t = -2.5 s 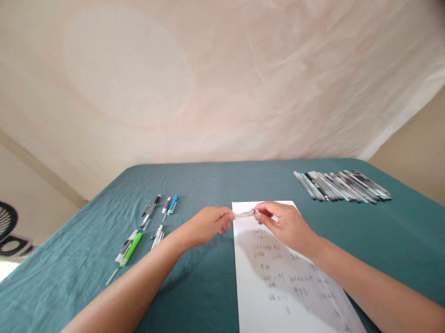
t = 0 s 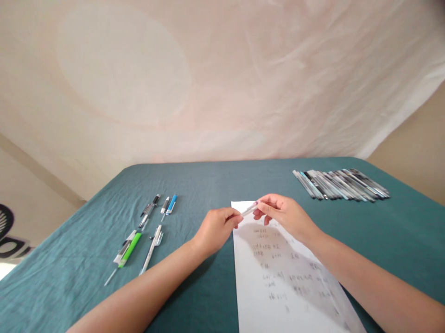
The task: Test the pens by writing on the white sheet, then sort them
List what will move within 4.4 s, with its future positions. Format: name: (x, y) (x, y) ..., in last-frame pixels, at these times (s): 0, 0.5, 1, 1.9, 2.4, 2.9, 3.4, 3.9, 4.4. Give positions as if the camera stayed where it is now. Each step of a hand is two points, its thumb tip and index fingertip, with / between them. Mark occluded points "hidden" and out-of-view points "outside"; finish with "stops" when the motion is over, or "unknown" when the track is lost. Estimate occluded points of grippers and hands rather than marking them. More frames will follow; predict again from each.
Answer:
white pen with pink clip: (245, 213) (251, 230) (251, 231) (251, 232) (252, 223) (286, 187) (289, 188) (286, 193) (281, 200)
left hand: (240, 219)/(244, 225) (256, 233)/(256, 228) (259, 233)/(256, 230) (259, 232)/(256, 229) (254, 225)/(253, 222) (237, 221)/(242, 216) (236, 223)/(242, 220) stops
right hand: (260, 206)/(256, 209) (255, 211)/(256, 203) (253, 212)/(253, 201) (253, 214)/(252, 204) (255, 211)/(250, 213) (287, 182)/(294, 187) (282, 185)/(283, 186) (274, 190)/(272, 191) (267, 197)/(264, 200)

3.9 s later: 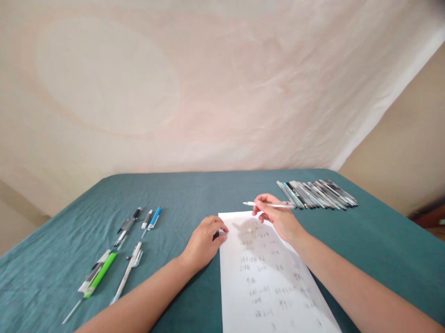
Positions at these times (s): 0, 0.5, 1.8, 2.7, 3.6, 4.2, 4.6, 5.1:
white pen with pink clip: (270, 205) (266, 212) (264, 219) (261, 221) (262, 220) stops
right hand: (259, 202)/(258, 204) (253, 210)/(250, 213) (248, 222)/(246, 221) (249, 225)/(248, 225) (249, 227)/(248, 228) (249, 218)/(246, 222) stops

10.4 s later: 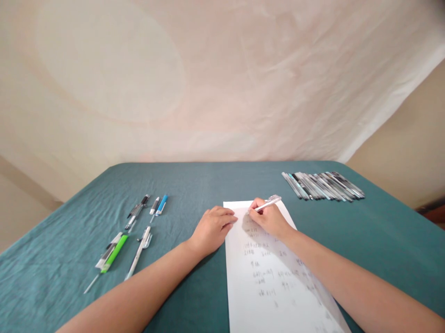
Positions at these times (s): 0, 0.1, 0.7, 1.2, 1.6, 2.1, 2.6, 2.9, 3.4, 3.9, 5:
white pen with pink clip: (264, 205) (265, 205) (266, 205) (271, 200) (270, 200) (257, 197) (253, 201) (254, 201) (252, 198) (253, 196) (258, 196)
left hand: (232, 224)/(240, 222) (232, 224)/(240, 222) (232, 224)/(240, 222) (232, 224)/(240, 221) (233, 225)/(240, 222) (253, 261)/(249, 229) (253, 259)/(247, 228) unknown
right hand: (252, 212)/(253, 214) (252, 211)/(253, 214) (253, 211)/(253, 214) (256, 203)/(253, 204) (255, 203)/(252, 208) (245, 203)/(247, 208) (241, 204)/(243, 209) (243, 203)/(244, 209) (241, 202)/(241, 206) (243, 200)/(244, 205) (248, 201)/(248, 205)

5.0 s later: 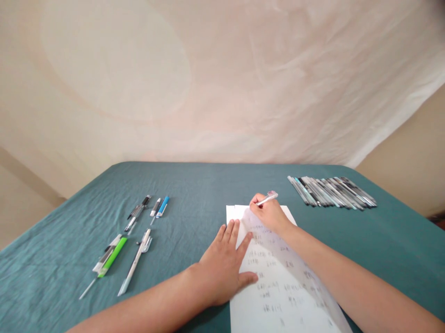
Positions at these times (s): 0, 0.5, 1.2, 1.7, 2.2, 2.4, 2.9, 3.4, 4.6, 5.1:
white pen with pink clip: (264, 202) (265, 200) (276, 211) (271, 214) (271, 214) (271, 213) (271, 213) (272, 213) (272, 212) (264, 230)
right hand: (253, 206)/(253, 211) (254, 204)/(253, 210) (259, 216)/(258, 217) (257, 217)/(257, 220) (257, 217)/(257, 221) (258, 218)/(258, 221) (258, 218)/(258, 221) (259, 217)/(258, 220) (259, 219)/(259, 221) (256, 218)/(248, 213)

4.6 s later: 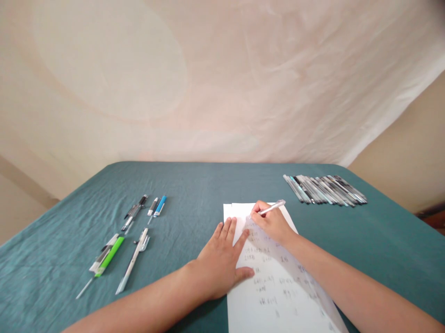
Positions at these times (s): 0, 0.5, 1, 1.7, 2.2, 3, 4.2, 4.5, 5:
white pen with pink clip: (268, 209) (260, 226) (239, 221) (231, 232) (230, 230) (279, 183) (290, 188) stops
left hand: (256, 272)/(249, 231) (248, 245)/(247, 224) (234, 208)/(242, 207) (220, 204)/(221, 212) (221, 203)/(223, 211) (234, 227)/(239, 213) (225, 227)/(229, 218) (161, 219)/(155, 217) (151, 242)/(146, 241)
right hand: (256, 216)/(255, 218) (252, 215)/(245, 210) (242, 239)/(257, 244) (240, 248)/(242, 259) (239, 248)/(241, 258) (284, 194)/(289, 200) (272, 205)/(282, 213) stops

